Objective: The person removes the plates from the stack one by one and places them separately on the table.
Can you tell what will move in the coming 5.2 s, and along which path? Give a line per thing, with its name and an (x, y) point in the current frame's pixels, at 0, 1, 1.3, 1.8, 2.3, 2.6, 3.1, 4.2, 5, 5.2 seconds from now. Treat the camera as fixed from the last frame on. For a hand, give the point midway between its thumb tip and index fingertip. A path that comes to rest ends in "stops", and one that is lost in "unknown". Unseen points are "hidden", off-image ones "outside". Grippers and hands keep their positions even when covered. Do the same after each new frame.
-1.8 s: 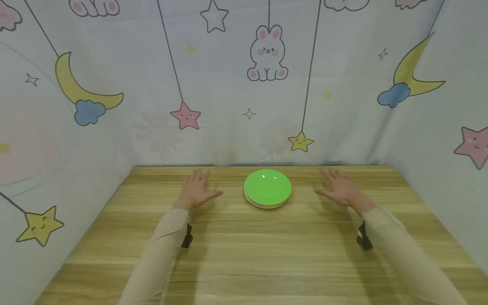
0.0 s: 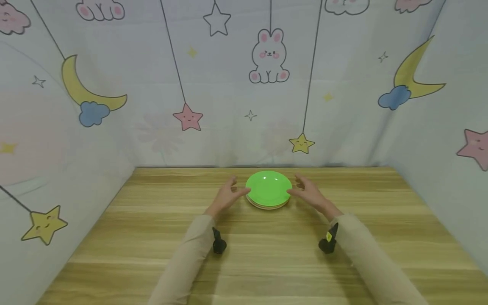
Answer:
green plate: (269, 188) (269, 188) (269, 189) (269, 188) (273, 188) (277, 189) (281, 189) (286, 186) (304, 180) (307, 181)
left hand: (239, 181) (247, 188) stops
right hand: (287, 180) (284, 185) (283, 185) (282, 185) (287, 184) (291, 182) (296, 182) (303, 188) (318, 190) (321, 192)

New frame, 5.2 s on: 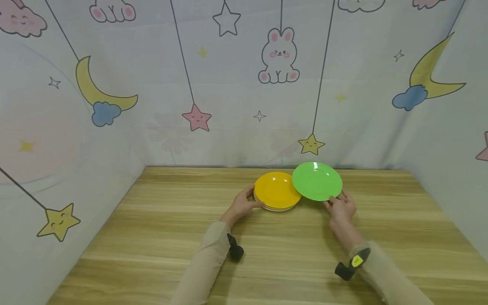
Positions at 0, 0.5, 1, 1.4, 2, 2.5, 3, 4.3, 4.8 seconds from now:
green plate: (317, 181) (327, 184) (328, 189) stops
right hand: (331, 193) (340, 196) (341, 200) (340, 201) (337, 201) (339, 202) (340, 202) (316, 191) (300, 189)

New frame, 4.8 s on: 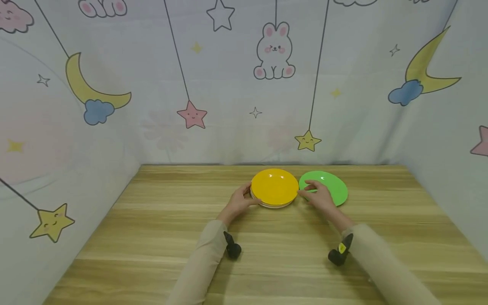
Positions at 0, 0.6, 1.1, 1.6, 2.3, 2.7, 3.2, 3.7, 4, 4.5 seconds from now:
yellow plate: (275, 186) (275, 186) (275, 186) (276, 187) (278, 187) (281, 188) (291, 185) (304, 184) (316, 179) (336, 176)
right hand: (297, 185) (291, 186) (288, 185) (290, 186) (294, 184) (296, 184) (307, 184) (320, 185) (330, 181) (352, 181)

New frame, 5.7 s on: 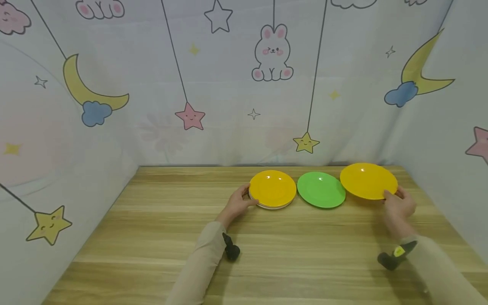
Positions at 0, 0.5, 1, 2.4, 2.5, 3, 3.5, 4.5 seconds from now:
yellow plate: (368, 181) (376, 187) (376, 190) stops
right hand: (384, 189) (391, 196) (391, 198) (388, 201) (388, 201) (388, 201) (388, 197) (352, 187)

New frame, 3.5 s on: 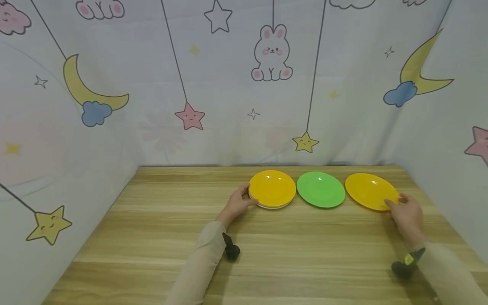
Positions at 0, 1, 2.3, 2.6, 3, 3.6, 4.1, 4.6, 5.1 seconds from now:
right hand: (388, 196) (351, 186) (299, 184) (293, 185) (287, 188) (286, 188) (289, 188) (293, 187) (294, 188)

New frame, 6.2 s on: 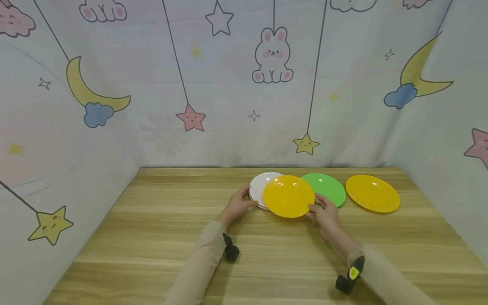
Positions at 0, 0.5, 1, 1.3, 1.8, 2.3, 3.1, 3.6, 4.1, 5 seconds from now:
yellow plate: (289, 197) (296, 203) (309, 213) (314, 218) (324, 230) (332, 236) (337, 240) (338, 240) stops
right hand: (306, 198) (315, 206) (328, 217) (334, 223) (344, 236) (353, 243) (360, 244) (360, 244) (364, 240) (357, 221)

